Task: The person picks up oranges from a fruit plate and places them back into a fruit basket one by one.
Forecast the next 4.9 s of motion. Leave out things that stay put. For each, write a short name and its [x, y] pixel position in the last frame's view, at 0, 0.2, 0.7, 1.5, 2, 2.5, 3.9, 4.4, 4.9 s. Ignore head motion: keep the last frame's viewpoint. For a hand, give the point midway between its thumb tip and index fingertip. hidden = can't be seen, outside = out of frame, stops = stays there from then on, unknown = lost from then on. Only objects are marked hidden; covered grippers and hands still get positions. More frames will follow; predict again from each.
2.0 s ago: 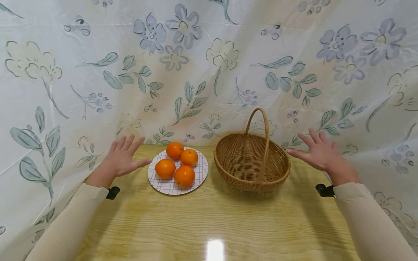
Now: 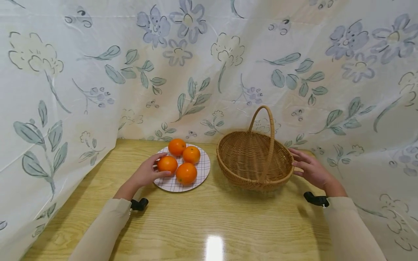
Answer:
orange: [167, 165] [167, 165] [166, 162] [179, 146] [188, 139] [209, 134] [255, 142] [250, 153] [247, 157]
left hand: [169, 163] [170, 163] [169, 161] [180, 145] [193, 138] [214, 132] [261, 140] [258, 149] [256, 156]

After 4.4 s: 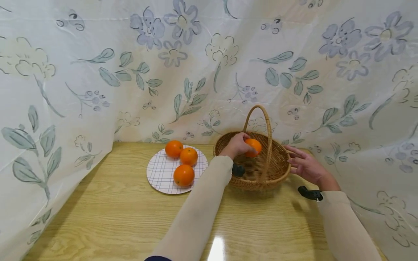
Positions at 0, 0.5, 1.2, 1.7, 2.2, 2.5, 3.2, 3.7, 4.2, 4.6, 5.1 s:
orange: [252, 148] [249, 151] [245, 167] stops
orange: [184, 175] [184, 175] [184, 175] [184, 175] [184, 175] [184, 175] [184, 175] [182, 175] [187, 173] [191, 167] [199, 155]
left hand: [256, 145] [253, 152] [254, 149] [256, 137] [224, 143] [209, 149] [186, 168] [187, 174] [191, 172] [194, 165] [203, 154]
right hand: [289, 153] [288, 153] [288, 153] [288, 153] [289, 155] [290, 155] [289, 154] [289, 155] [289, 155] [288, 153] [285, 145]

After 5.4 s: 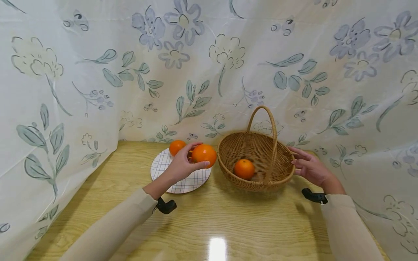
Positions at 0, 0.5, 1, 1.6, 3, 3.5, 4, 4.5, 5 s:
orange: [204, 156] [218, 154] [230, 153] [246, 145] [250, 153] [247, 160] [258, 173] stops
left hand: [207, 153] [224, 145] [243, 142] [255, 136] [255, 148] [252, 154] [253, 150] [254, 144] [248, 145]
right hand: [293, 154] [294, 158] [295, 166] [295, 165] [293, 159] stops

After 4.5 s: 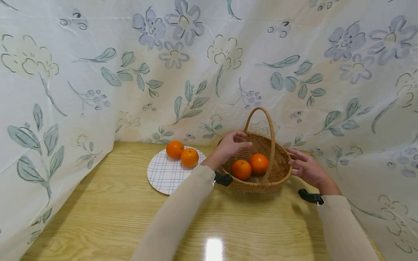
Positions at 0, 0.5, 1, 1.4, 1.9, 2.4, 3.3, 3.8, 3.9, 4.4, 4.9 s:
left hand: [251, 141] [246, 142] [238, 143] [216, 148] [177, 154] [168, 150] [176, 149] stops

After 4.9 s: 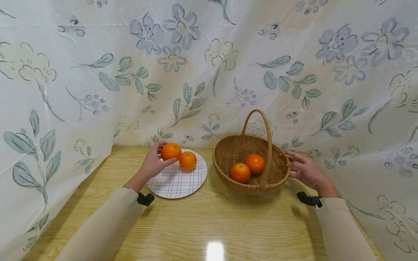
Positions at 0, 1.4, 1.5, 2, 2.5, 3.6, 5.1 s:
orange: [171, 153] [197, 157] [199, 156] [210, 152] [225, 146] [238, 135] [241, 148]
left hand: [172, 151] [197, 155] [199, 154] [211, 150] [225, 142] [238, 131] [242, 146]

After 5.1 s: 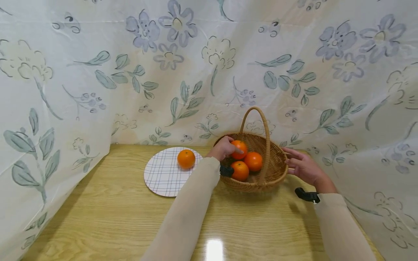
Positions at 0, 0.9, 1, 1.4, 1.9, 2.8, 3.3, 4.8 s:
orange: [238, 150] [244, 157] stops
left hand: [240, 148] [239, 142] [238, 141] [234, 136] [225, 133] [198, 139] [186, 143] [191, 154]

